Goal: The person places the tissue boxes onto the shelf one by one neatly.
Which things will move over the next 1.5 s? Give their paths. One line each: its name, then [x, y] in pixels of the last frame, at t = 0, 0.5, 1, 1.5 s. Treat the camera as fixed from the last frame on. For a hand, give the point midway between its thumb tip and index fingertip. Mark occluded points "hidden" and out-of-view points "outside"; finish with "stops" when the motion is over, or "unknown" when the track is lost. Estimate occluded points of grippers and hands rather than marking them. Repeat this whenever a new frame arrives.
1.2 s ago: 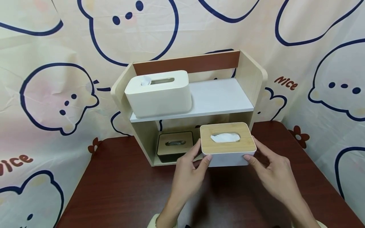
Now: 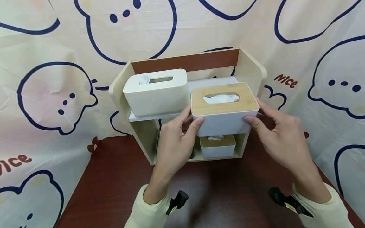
white tissue box with bamboo lid: [225, 108] [223, 95] [221, 88] [221, 87]
left hand: [195, 109] [195, 94] [195, 85] [198, 84]
right hand: [245, 106] [241, 92] [238, 82] [238, 81]

